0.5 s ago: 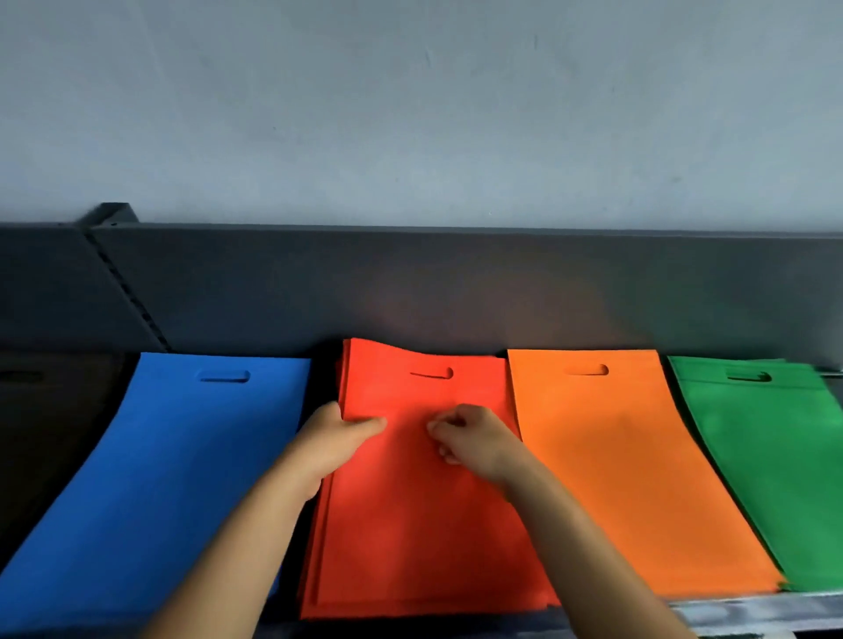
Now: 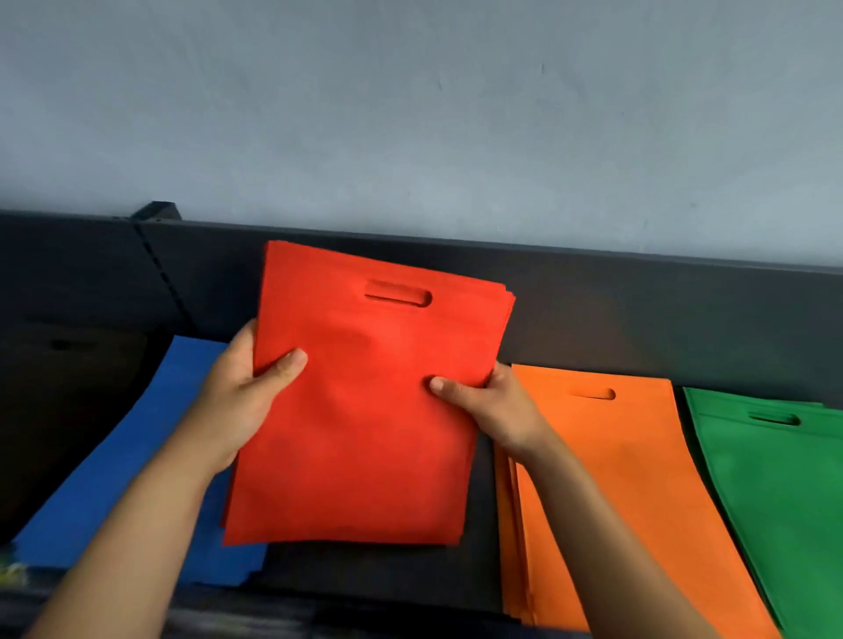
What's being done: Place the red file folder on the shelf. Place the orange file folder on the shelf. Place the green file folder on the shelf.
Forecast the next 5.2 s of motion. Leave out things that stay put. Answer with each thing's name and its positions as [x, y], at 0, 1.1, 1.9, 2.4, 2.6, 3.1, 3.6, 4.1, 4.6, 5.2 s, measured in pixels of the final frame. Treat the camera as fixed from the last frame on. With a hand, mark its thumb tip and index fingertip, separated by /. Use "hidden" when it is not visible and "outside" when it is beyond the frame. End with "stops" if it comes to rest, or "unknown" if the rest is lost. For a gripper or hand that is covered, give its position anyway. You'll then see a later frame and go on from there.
stack of red fabric bags: [365, 402] [386, 477] [387, 451] stops
stack of orange fabric bags: [622, 507] [622, 507] [622, 507] [622, 507] [623, 492] [702, 371] [679, 410] [603, 501] [615, 482] [615, 482]
left hand: [303, 352]/[300, 321] [335, 407]/[329, 413] [397, 404]/[406, 379] [555, 427]/[531, 431] [556, 436]/[552, 412] [582, 363]/[581, 309] [554, 387]/[543, 354] [506, 452]/[495, 422] [580, 434]/[571, 401] [734, 469]/[670, 445]
right hand: [434, 379]/[438, 356] [448, 374]/[468, 399] [542, 416]/[537, 412] [597, 439]/[609, 465] [609, 433]/[617, 433] [738, 385]/[732, 363] [703, 397]/[699, 388] [629, 444]/[634, 451] [768, 440]/[788, 431] outside

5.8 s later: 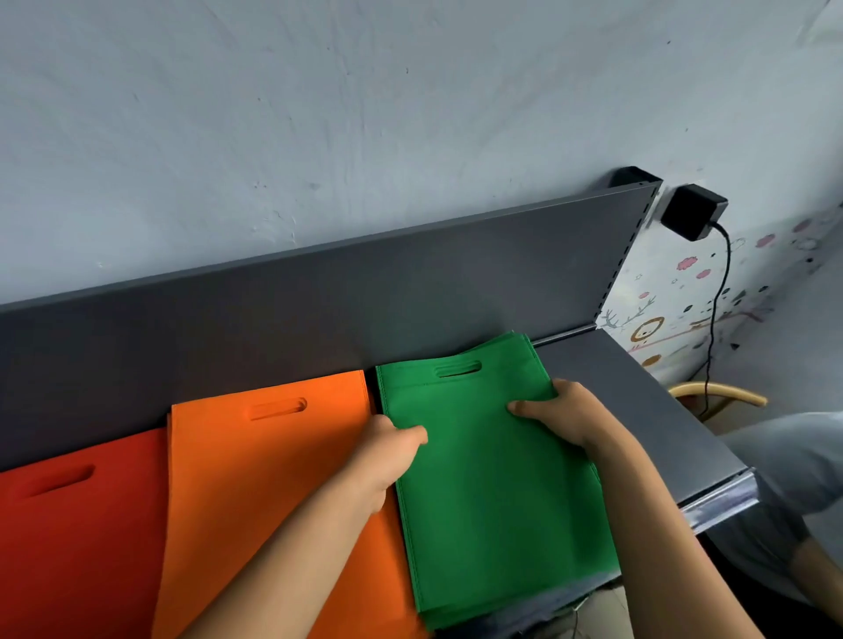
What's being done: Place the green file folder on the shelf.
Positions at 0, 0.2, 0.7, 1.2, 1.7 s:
stack of green fabric bags: [491, 474] [493, 472] [517, 336] [503, 371] [491, 472]
left hand: [430, 434]/[409, 428] [437, 441]/[409, 425] [439, 362]/[431, 334] [430, 398]/[426, 371] [443, 453]/[415, 445]
right hand: [506, 407]/[522, 403] [515, 409]/[521, 401] [593, 340]/[584, 297] [568, 353]/[565, 323] [505, 408]/[520, 405]

